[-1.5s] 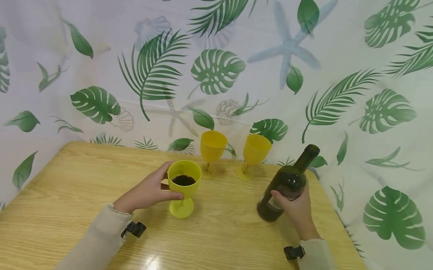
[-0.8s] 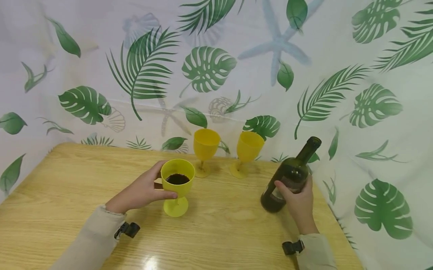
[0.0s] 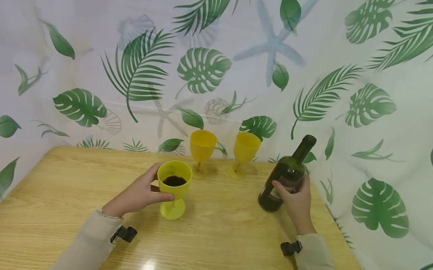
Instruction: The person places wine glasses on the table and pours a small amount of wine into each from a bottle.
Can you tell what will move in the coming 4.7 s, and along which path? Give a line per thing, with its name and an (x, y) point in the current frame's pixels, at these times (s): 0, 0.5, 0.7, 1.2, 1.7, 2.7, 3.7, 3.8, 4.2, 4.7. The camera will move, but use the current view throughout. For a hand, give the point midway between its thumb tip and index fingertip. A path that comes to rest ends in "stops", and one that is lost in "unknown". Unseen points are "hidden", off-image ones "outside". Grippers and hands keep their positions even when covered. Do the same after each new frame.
bright yellow plastic goblet: (174, 189) (176, 188) (177, 188) (178, 188) (174, 181) (160, 159) (148, 152) stops
left hand: (185, 177) (187, 176) (189, 176) (191, 178) (187, 171) (173, 152) (153, 146) (153, 148) (194, 153) (205, 148)

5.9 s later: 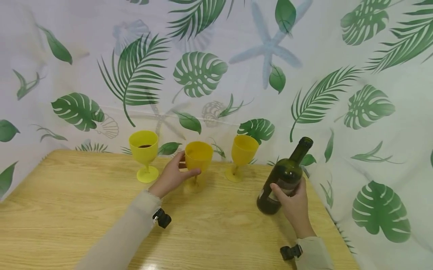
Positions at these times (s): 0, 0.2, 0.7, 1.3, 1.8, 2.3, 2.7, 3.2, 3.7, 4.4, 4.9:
amber yellow plastic goblet: (198, 165) (196, 172) (190, 190) (185, 192) (184, 190) (184, 190) (184, 191) (184, 192) stops
dark green wine bottle: (284, 178) (284, 178) (284, 178) (284, 178) (283, 177) (284, 177) (284, 178) (283, 178) (278, 179) (264, 184) (258, 187)
left hand: (205, 158) (203, 164) (198, 180) (192, 180) (195, 173) (195, 174) (195, 175) (195, 176) (195, 175) (197, 177) (197, 178)
right hand: (282, 174) (282, 175) (282, 175) (282, 174) (281, 174) (281, 174) (281, 174) (281, 173) (277, 174) (266, 179) (260, 183)

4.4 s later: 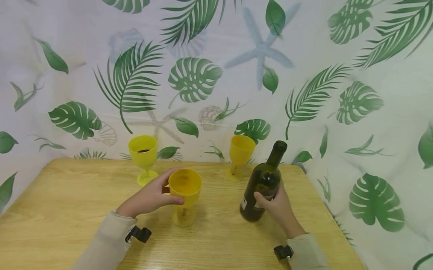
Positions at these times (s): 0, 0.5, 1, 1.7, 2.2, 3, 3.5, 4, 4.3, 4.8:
dark green wine bottle: (262, 183) (257, 186) (254, 190) (250, 194) (244, 196) (243, 195) (244, 194) (246, 190) (247, 186) (247, 184)
right hand: (264, 178) (258, 182) (254, 184) (248, 190) (243, 190) (241, 189) (242, 189) (243, 188) (245, 185) (246, 183)

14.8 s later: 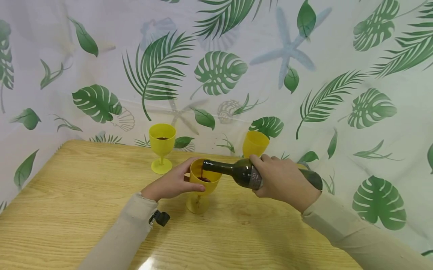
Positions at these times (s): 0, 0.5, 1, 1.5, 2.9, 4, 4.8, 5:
dark green wine bottle: (259, 175) (258, 174) (256, 175) (246, 181) (274, 174) (290, 178) (289, 177) (299, 174)
right hand: (258, 176) (257, 175) (256, 176) (246, 177) (272, 167) (286, 170) (286, 170) (294, 168)

